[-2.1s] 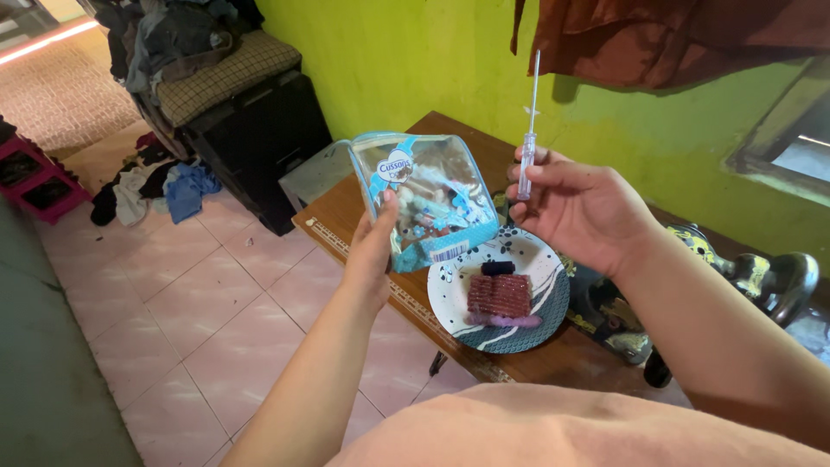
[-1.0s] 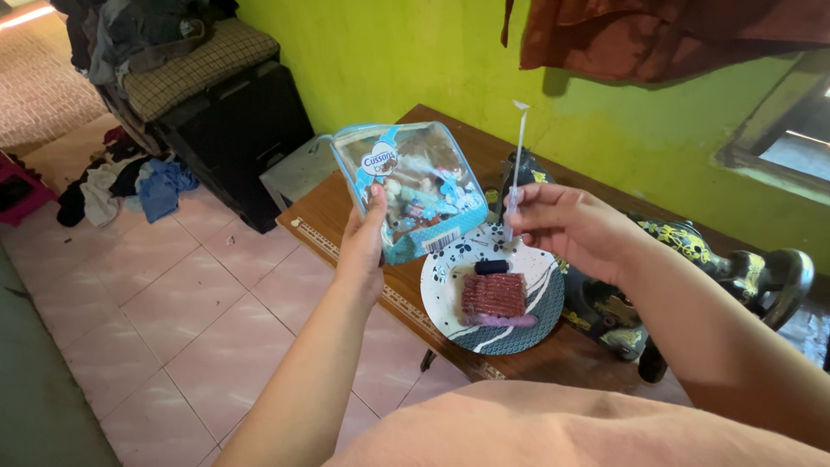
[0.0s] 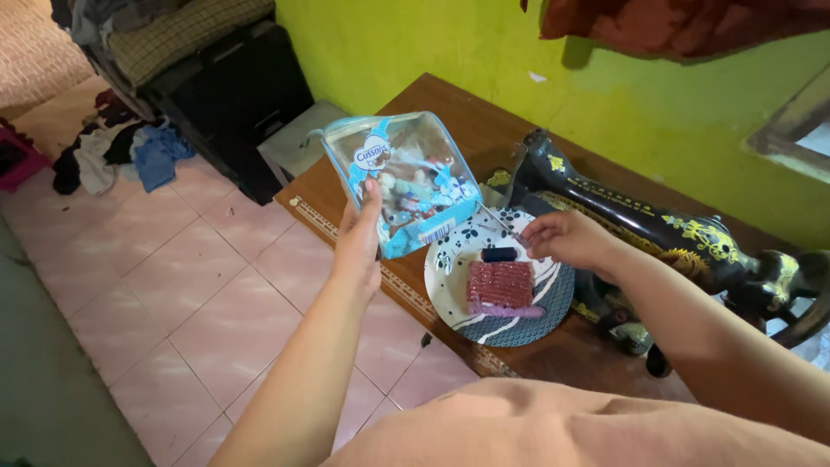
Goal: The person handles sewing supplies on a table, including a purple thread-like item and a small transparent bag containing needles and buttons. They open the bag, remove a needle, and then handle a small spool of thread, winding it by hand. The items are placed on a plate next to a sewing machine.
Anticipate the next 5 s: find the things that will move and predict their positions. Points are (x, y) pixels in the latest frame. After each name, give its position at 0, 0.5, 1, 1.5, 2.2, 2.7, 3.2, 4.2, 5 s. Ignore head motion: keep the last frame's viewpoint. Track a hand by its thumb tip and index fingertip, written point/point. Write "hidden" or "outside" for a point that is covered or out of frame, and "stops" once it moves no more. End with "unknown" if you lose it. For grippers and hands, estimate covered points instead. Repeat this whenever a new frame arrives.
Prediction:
clear zip pouch with blue trim: (403, 182) (391, 183) (375, 183) (382, 176) (434, 182) (484, 181) (478, 153) (486, 160) (479, 154)
screwdriver with clear purple handle: (511, 232) (514, 242) (511, 245) (503, 252) stops
left hand: (371, 183)/(380, 177) (360, 188)/(371, 181) (346, 190)/(350, 182) (348, 190)/(359, 181) (404, 190)/(407, 183) (414, 189)/(395, 189) (416, 171)/(411, 160) (435, 189)/(422, 157) (426, 184)/(430, 172)
right hand: (531, 254)/(525, 243) (533, 255)/(524, 244) (539, 251)/(521, 244) (530, 257)/(514, 250) (493, 161)/(490, 135) (518, 152)/(515, 147) (545, 164)/(520, 154) (526, 167)/(518, 152) (532, 151)/(523, 151)

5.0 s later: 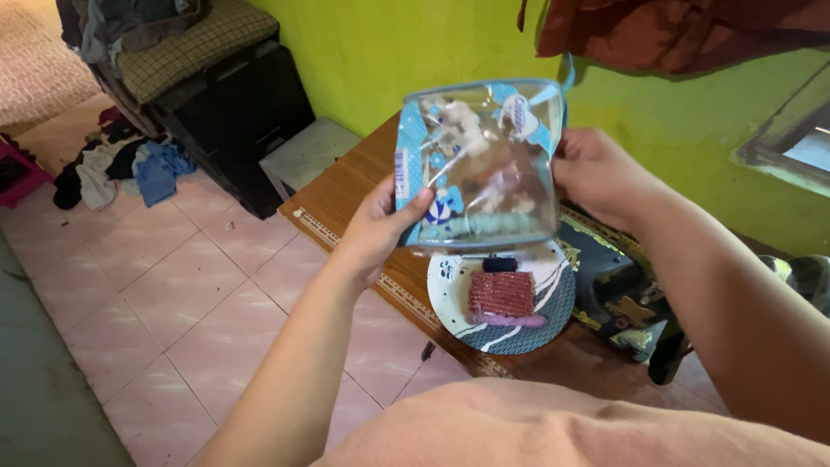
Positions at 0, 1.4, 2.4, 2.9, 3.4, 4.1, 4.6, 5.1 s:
clear zip pouch with blue trim: (480, 165) (395, 184) (378, 190) stops
orange thread spool with black ends: hidden (436, 211) (447, 206) (481, 205) (491, 215) (484, 197) (497, 155) (507, 161)
left hand: (428, 194)/(431, 182) (383, 257)/(377, 250) (406, 245)/(407, 240) (473, 208)/(479, 199) (485, 218)/(489, 208) (482, 200)/(484, 189) (496, 157)/(491, 152) (505, 147)/(503, 151)
right hand: (530, 162)/(521, 162) (432, 191)/(437, 193) (457, 190)/(461, 190) (510, 191)/(498, 193) (519, 199)/(500, 207) (517, 188)/(503, 189) (539, 141)/(537, 151) (520, 141)/(515, 151)

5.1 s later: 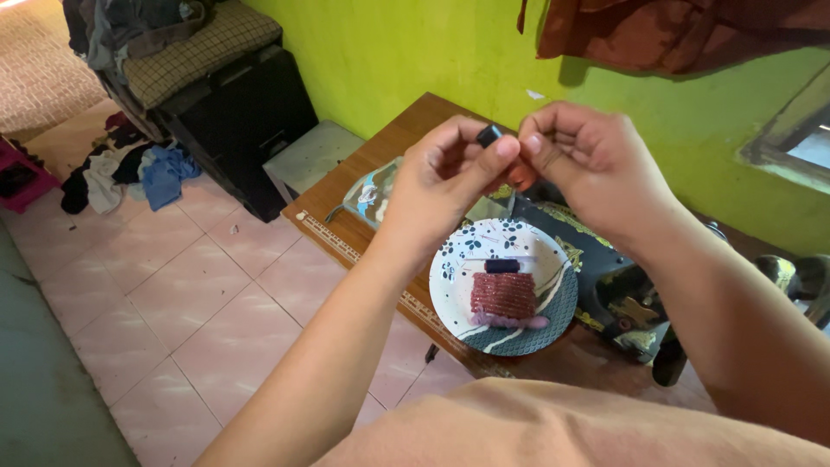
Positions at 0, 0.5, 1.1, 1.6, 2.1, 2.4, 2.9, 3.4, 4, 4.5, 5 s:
orange thread spool with black ends: (510, 160) (449, 116) (415, 123) (474, 155) (421, 114) (375, 93) (515, 133) (556, 152) (430, 108) (338, 112) (529, 137)
left hand: (508, 145)/(506, 150) (439, 113)/(436, 101) (413, 121)/(403, 106) (472, 157)/(469, 141) (416, 118)/(403, 105) (360, 94)/(354, 96) (503, 143)/(492, 124) (550, 168)/(540, 137) (424, 111)/(411, 103) (311, 99)/(318, 109) (518, 141)/(506, 128)
right hand: (523, 140)/(517, 149) (568, 120)/(565, 134) (557, 230)/(551, 217) (521, 170)/(518, 201) (589, 131)/(581, 159) (643, 141)/(638, 156) (572, 147)/(573, 113) (633, 115)/(627, 140) (685, 115)/(677, 137) (651, 184)/(645, 187) (578, 165)/(560, 133)

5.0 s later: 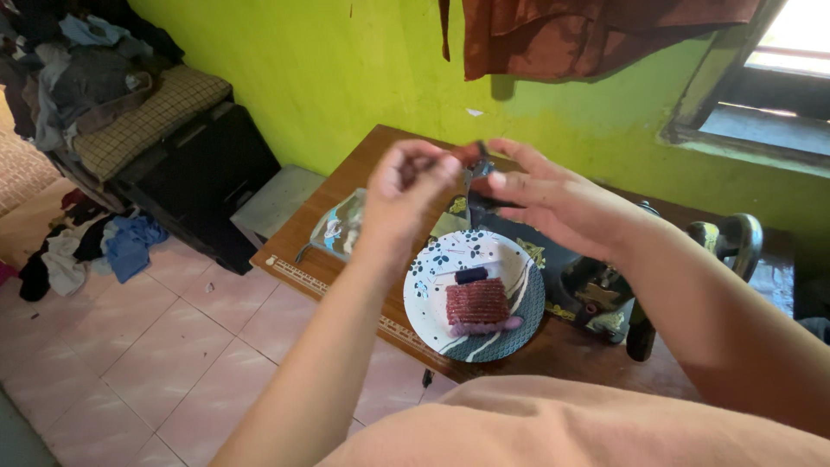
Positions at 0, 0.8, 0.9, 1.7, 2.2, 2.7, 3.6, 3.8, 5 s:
orange thread spool with black ends: (458, 158) (406, 147) (369, 144) (466, 192) (465, 204) hidden hidden (435, 160) (484, 206)
left hand: (448, 163)/(437, 153) (409, 156)/(397, 151) (370, 153)/(362, 150) (477, 200)/(460, 191) (478, 212)/(474, 197) (473, 213)/(474, 233) (457, 181)/(470, 206) (433, 162)/(445, 189) (487, 210)/(486, 210)
right hand: (503, 176)/(488, 149) (565, 128)/(563, 151) (579, 129)/(578, 148) (483, 183)/(465, 188) (478, 200)/(480, 219) (480, 203)/(484, 231) (518, 238)/(519, 257) (516, 246)/(518, 262) (503, 212)/(495, 224)

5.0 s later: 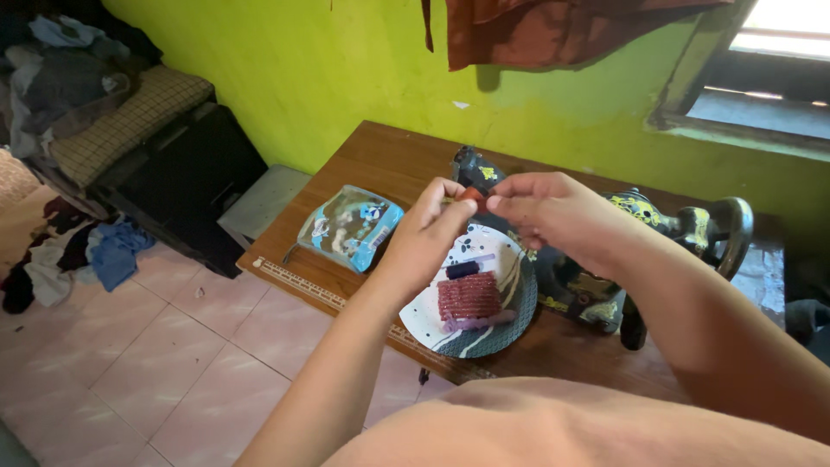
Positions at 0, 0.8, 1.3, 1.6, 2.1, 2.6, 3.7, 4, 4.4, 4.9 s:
orange thread spool with black ends: (469, 198) (455, 188) (489, 120) (529, 142) (472, 145) (478, 134) (516, 214) (493, 176) (465, 128) (502, 138)
left hand: (473, 203)/(472, 203) (464, 195)/(454, 194) (488, 122)/(475, 152) (511, 141)/(529, 165) (473, 157)/(468, 172) (472, 146)/(469, 143) (511, 207)/(491, 230) (488, 189)/(469, 205) (451, 124)/(454, 166) (468, 121)/(465, 180)
right hand: (488, 204)/(481, 216) (491, 183)/(484, 194) (524, 150)/(519, 172) (526, 150)/(534, 164) (499, 167)/(496, 189) (502, 186)/(505, 210) (525, 162)/(532, 186) (501, 178)/(504, 202) (495, 193)/(503, 219) (505, 192)/(511, 208)

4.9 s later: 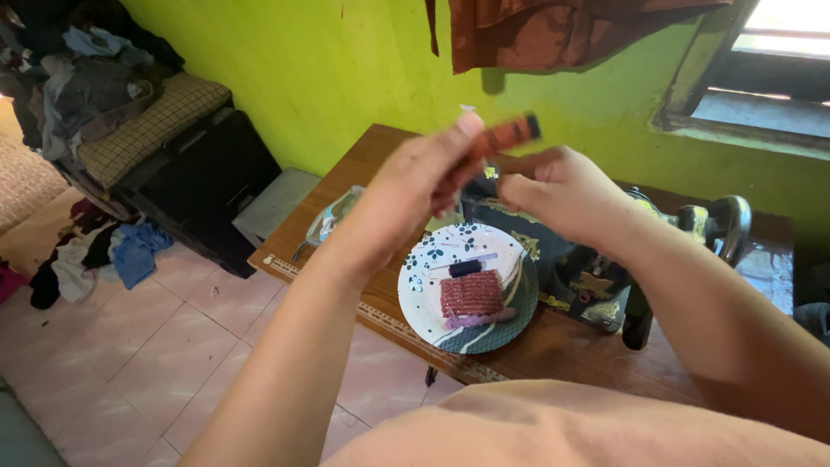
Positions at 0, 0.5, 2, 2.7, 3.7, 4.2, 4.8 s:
orange thread spool with black ends: (501, 137) (513, 219) (450, 117) (408, 96) (446, 123) (505, 171) (494, 214)
left hand: (468, 121)/(465, 178) (506, 210)/(521, 222) (435, 146)/(433, 167) (391, 106)/(392, 156) (430, 139)/(417, 187) (479, 188)/(470, 221) (478, 224)/(487, 233)
right hand: (507, 193)/(513, 209) (522, 142)/(531, 172) (505, 189)/(524, 218) (477, 213)/(494, 231) (467, 191)/(473, 218) (487, 180)/(482, 196) (493, 158)/(500, 184)

